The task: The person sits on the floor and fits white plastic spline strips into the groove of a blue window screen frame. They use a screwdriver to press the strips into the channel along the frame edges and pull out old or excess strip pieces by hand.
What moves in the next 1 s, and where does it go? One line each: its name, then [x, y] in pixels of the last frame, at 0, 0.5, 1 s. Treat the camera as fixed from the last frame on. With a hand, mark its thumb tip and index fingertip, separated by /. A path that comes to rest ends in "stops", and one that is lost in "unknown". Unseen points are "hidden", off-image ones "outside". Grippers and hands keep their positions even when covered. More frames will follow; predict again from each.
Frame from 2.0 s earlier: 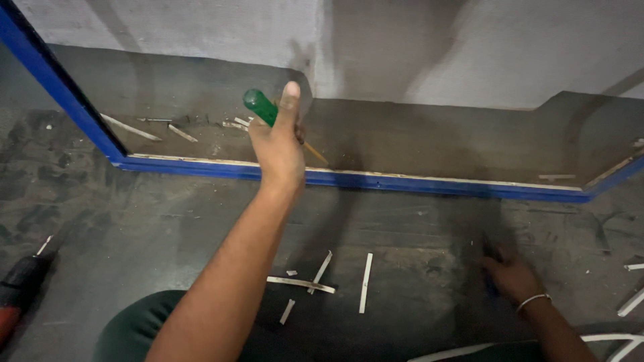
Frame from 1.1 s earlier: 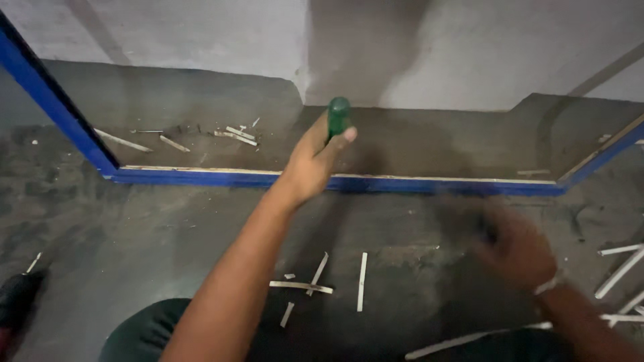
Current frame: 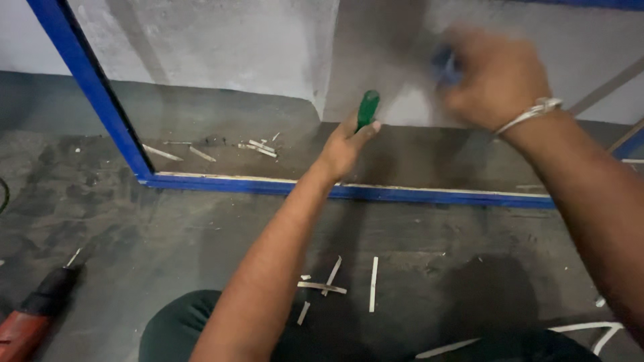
blue-handled pliers: [445, 65] [392, 103] [438, 264]
left hand: [378, 126]/[376, 114] [374, 119]/[368, 109] [302, 190]/[297, 204]
right hand: [441, 86]/[446, 74] [416, 142]/[418, 117] [410, 203]/[429, 180]

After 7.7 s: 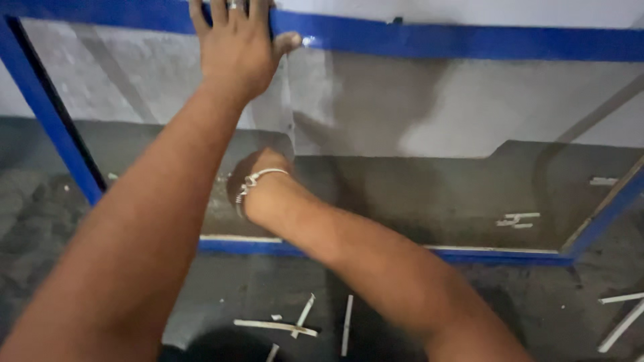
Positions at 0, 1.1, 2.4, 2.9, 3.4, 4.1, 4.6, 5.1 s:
green-handled screwdriver with yellow shaft: hidden [371, 215] [400, 225] [396, 195] [555, 237] [509, 221] [512, 222] [499, 218]
blue window screen frame: [337, 251] [352, 216] [353, 223] [376, 230] [383, 233] [391, 234] [388, 233] [397, 245]
long white spline strip: hidden [350, 205] [365, 220] [365, 220] [363, 218] [381, 197] [458, 230] [392, 207]
left hand: [300, 41]/[264, 5] [240, 74]/[199, 33] [195, 197]/[165, 195] [279, 225]/[260, 201] [338, 222]/[337, 229] [373, 191]/[365, 187] [468, 238]/[473, 224] [387, 222]/[392, 218]
right hand: [259, 201]/[263, 197] [396, 230]/[415, 225] [444, 239]/[435, 222] [451, 211]/[450, 197] [509, 249]/[506, 253] [469, 256]/[486, 237] [472, 253]/[486, 233] [467, 255]/[477, 234]

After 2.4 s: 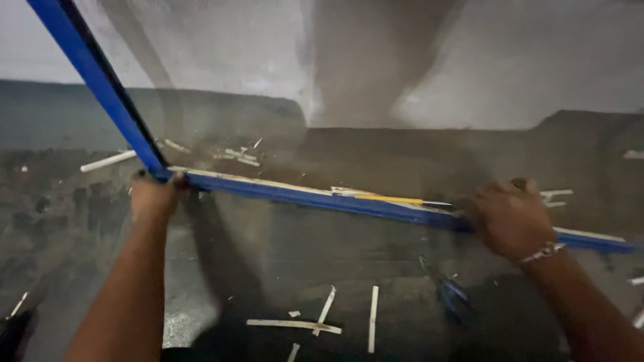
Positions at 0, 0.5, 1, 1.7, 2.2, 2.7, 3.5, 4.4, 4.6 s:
green-handled screwdriver with yellow shaft: [423, 203] [430, 173] [584, 212] [533, 196] [537, 196] [523, 193] [524, 192] [547, 206] [545, 230]
blue window screen frame: [387, 209] [388, 209] [376, 205] [377, 206] [374, 204] [387, 218] [367, 213] [440, 207] [463, 210]
long white spline strip: [377, 196] [377, 196] [377, 194] [404, 172] [487, 208] [420, 185] [307, 227] [260, 250] [260, 250]
left hand: [184, 172]/[147, 170] [283, 203]/[261, 177] [348, 199]/[346, 205] [393, 165]/[382, 161] [494, 216]/[499, 200] [410, 200]/[414, 195] [274, 214]/[270, 209] [207, 176]/[192, 159] [246, 180]/[226, 161]
right hand: [474, 219]/[462, 199] [498, 192]/[494, 175] [533, 226]/[528, 229] [487, 232]/[506, 212] [491, 230]/[508, 209] [485, 232]/[499, 209] [492, 227]/[503, 206] [500, 211]/[503, 197] [501, 225]/[491, 227]

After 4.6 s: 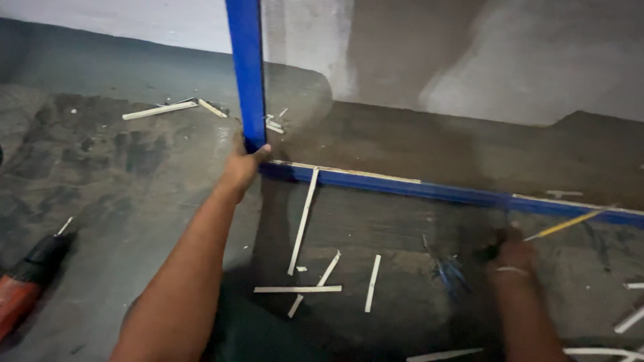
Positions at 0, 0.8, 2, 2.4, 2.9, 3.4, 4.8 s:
green-handled screwdriver with yellow shaft: [551, 230] [430, 199] [394, 133] [411, 127] [407, 113] [409, 103] [398, 122]
blue-handled pliers: [445, 267] [445, 267] [445, 267] [448, 267] [510, 205] [593, 90] [462, 264]
left hand: [270, 147]/[253, 128] [318, 220]/[318, 190] [412, 169]/[416, 119] [440, 137]/[404, 147] [432, 123]/[414, 133] [428, 111]/[413, 120] [255, 99]/[245, 97]
right hand: [509, 221]/[499, 222] [464, 225]/[468, 213] [375, 144]/[389, 107] [444, 260]/[465, 216] [487, 199]/[508, 178] [501, 117]/[512, 95] [437, 45]/[424, 41]

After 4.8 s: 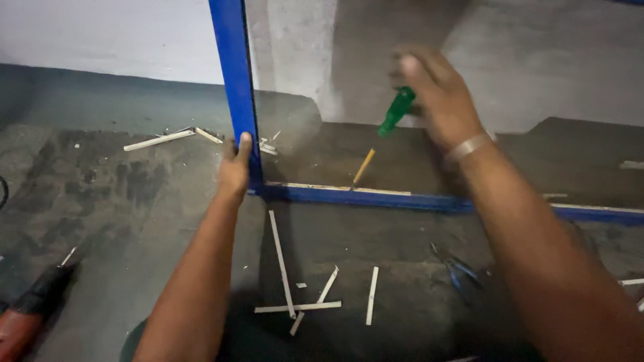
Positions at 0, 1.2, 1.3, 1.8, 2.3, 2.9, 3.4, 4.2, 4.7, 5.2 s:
green-handled screwdriver with yellow shaft: [380, 139] [406, 194] [417, 198] [423, 232] [413, 218] [412, 220] [407, 207] [375, 180] [398, 202] [350, 167]
blue window screen frame: [453, 205] [449, 208] [449, 210] [456, 210] [455, 209] [453, 209] [438, 206] [444, 210] [474, 211] [427, 211]
cream-white spline strip: [367, 190] [353, 192] [354, 192] [372, 195] [372, 198] [373, 197] [373, 197] [368, 190] [369, 196] [366, 192]
left hand: [248, 126]/[238, 124] [252, 137]/[259, 147] [253, 138]/[258, 146] [250, 141]/[258, 150] [249, 143]/[257, 155] [250, 144]/[257, 155] [250, 145]/[260, 161] [253, 142]/[254, 145] [250, 146]/[259, 153] [252, 151]/[258, 155]
right hand: [408, 69]/[397, 66] [452, 206]/[470, 208] [456, 213]/[469, 214] [453, 260]/[447, 250] [435, 230]/[427, 221] [432, 229]/[428, 229] [439, 217]/[439, 212] [396, 180]/[413, 181] [421, 211]/[427, 207] [367, 153]/[379, 154]

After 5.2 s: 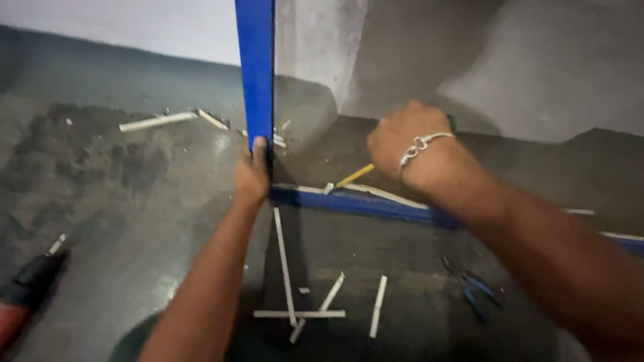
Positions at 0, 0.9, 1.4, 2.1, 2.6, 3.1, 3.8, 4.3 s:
green-handled screwdriver with yellow shaft: [367, 169] [473, 203] [461, 171] [478, 196] [431, 208] [432, 205] [425, 198] [427, 202]
blue window screen frame: [443, 218] [478, 221] [491, 222] [474, 217] [466, 217] stops
cream-white spline strip: [380, 194] [363, 189] [452, 194] [283, 220] [259, 206] stops
short white spline strip with bent end: [304, 189] [304, 189] [304, 189] [304, 189] [284, 184] [296, 183] stops
left hand: [259, 140]/[265, 144] [353, 192]/[345, 195] [481, 201]/[479, 190] [304, 240]/[302, 207] [319, 182]/[316, 181] [306, 177]/[291, 187] [364, 199]/[356, 186] [299, 195]/[301, 175]
right hand: [388, 156]/[401, 157] [467, 233]/[467, 222] [457, 229]/[461, 217] [467, 221]/[468, 217] [440, 235]/[443, 218] [443, 231]/[447, 214] [440, 227]/[443, 208] [440, 228]/[443, 210]

